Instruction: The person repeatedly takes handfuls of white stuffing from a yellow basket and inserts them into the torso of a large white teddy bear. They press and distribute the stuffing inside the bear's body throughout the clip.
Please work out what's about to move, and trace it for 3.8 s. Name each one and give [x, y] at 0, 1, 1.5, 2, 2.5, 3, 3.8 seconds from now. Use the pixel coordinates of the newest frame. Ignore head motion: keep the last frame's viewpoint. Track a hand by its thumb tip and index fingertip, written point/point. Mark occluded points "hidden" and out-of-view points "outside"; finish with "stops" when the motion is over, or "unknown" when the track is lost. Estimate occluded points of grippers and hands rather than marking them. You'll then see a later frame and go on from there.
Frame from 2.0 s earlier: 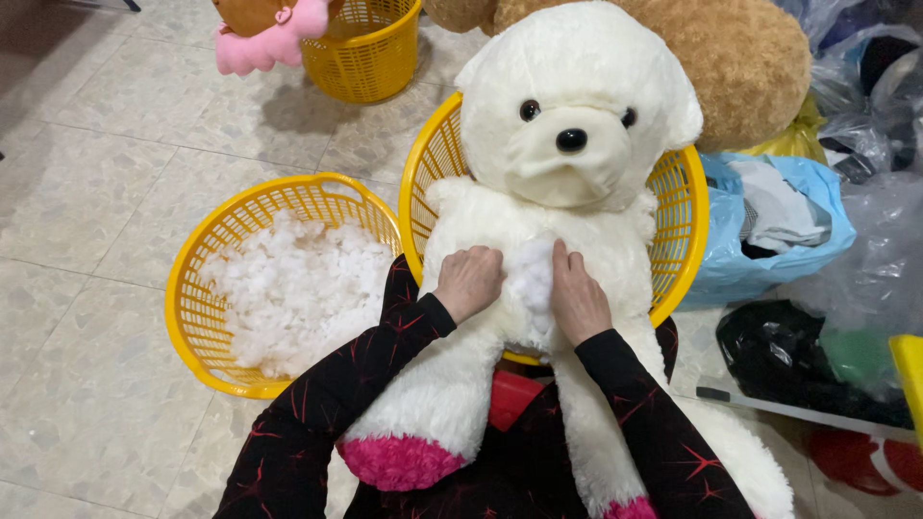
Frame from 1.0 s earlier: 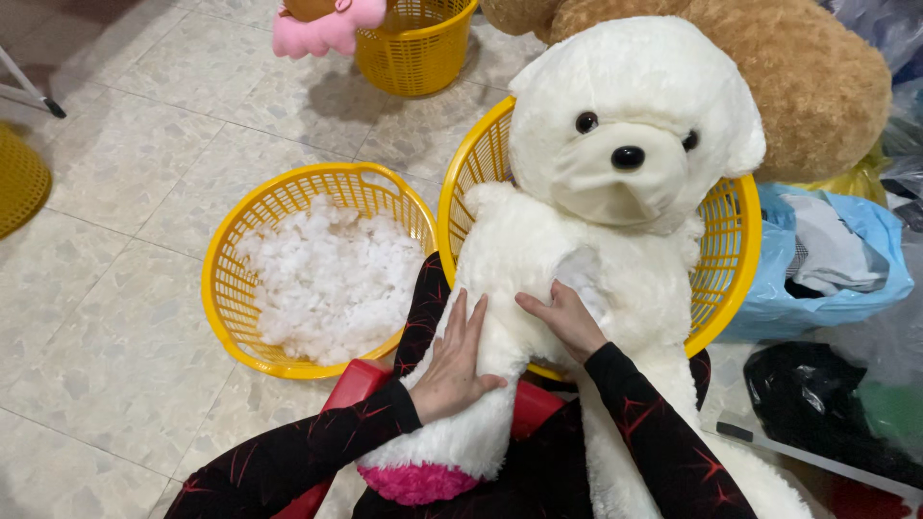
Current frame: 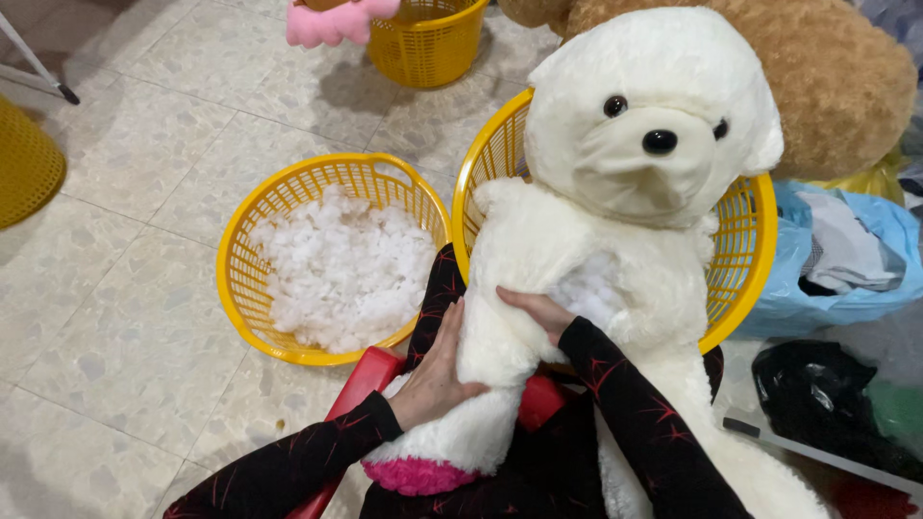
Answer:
left hand: [487, 389]/[458, 299] [501, 238]/[524, 245] [483, 240]/[480, 246] [513, 243]/[520, 244] [502, 304]/[500, 308] [501, 316]/[498, 302] [642, 378]/[646, 303]
right hand: [501, 289]/[491, 295] [510, 279]/[493, 289] [525, 293]/[523, 292] [498, 302]/[486, 307] [540, 308]/[551, 298] [583, 326]/[585, 305] [686, 293]/[696, 304]

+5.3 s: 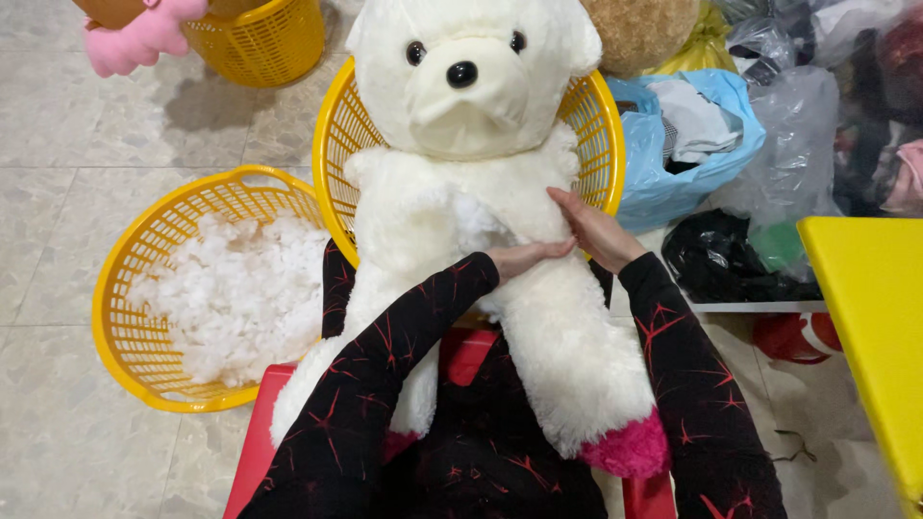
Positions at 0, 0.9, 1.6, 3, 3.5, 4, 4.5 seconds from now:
large white teddy bear: [464, 187] [474, 182] [479, 181] [482, 180] [511, 186] stops
left hand: [570, 240]/[578, 252] [455, 252]/[457, 222] [454, 232]/[453, 214] [449, 280]/[438, 261] [259, 272]/[251, 256] [316, 335]/[297, 293] [326, 328]/[321, 326]
right hand: [575, 195]/[549, 194] [504, 248]/[486, 219] [497, 235]/[507, 234] [495, 226]/[483, 201] [322, 248]/[310, 249] [283, 250]/[294, 224] [281, 257]/[290, 241]

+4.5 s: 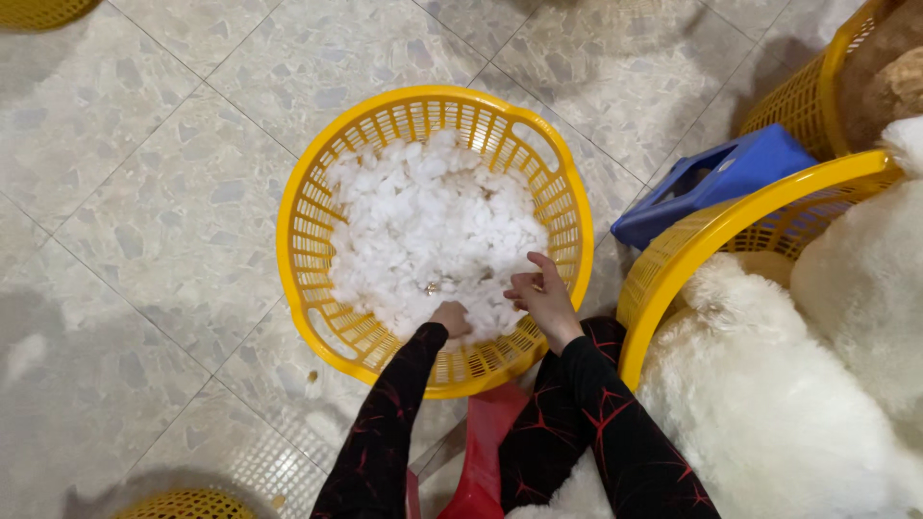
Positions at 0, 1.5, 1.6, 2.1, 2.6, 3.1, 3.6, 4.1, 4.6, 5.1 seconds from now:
large white teddy bear: [858, 404] [825, 380] [823, 377] [796, 360] [839, 366] [822, 359] stops
handful of white stuffing: [461, 320] outside outside outside outside outside outside outside outside [875, 507]
left hand: [476, 329]/[468, 314] outside/[885, 511] outside outside outside outside/[802, 484] outside outside outside [838, 501]/[824, 492]
right hand: [517, 280]/[529, 255] outside outside outside outside outside outside outside outside [807, 499]/[808, 462]

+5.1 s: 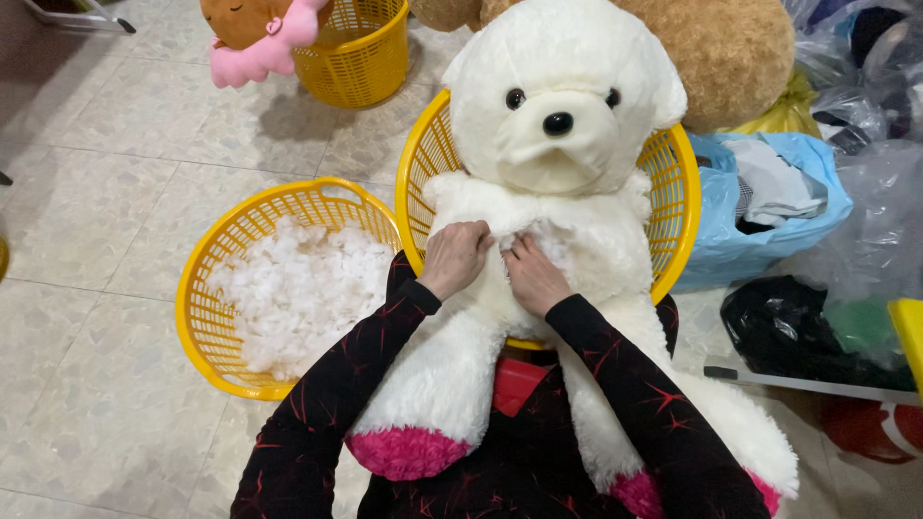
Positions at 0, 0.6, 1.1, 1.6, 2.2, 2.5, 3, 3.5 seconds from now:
left hand: [486, 243]/[480, 244] [526, 271]/[531, 241] [526, 264]/[530, 243] [498, 307]/[488, 305] [488, 293]/[492, 285] [499, 303]/[502, 298] [493, 282]/[471, 233] [508, 301]/[488, 240]
right hand: [516, 270]/[507, 251] [547, 275]/[560, 250] [553, 277]/[550, 259] [564, 269]/[561, 246] [513, 328]/[494, 286] [491, 336]/[483, 315] [494, 275]/[515, 241] [535, 273]/[538, 259]

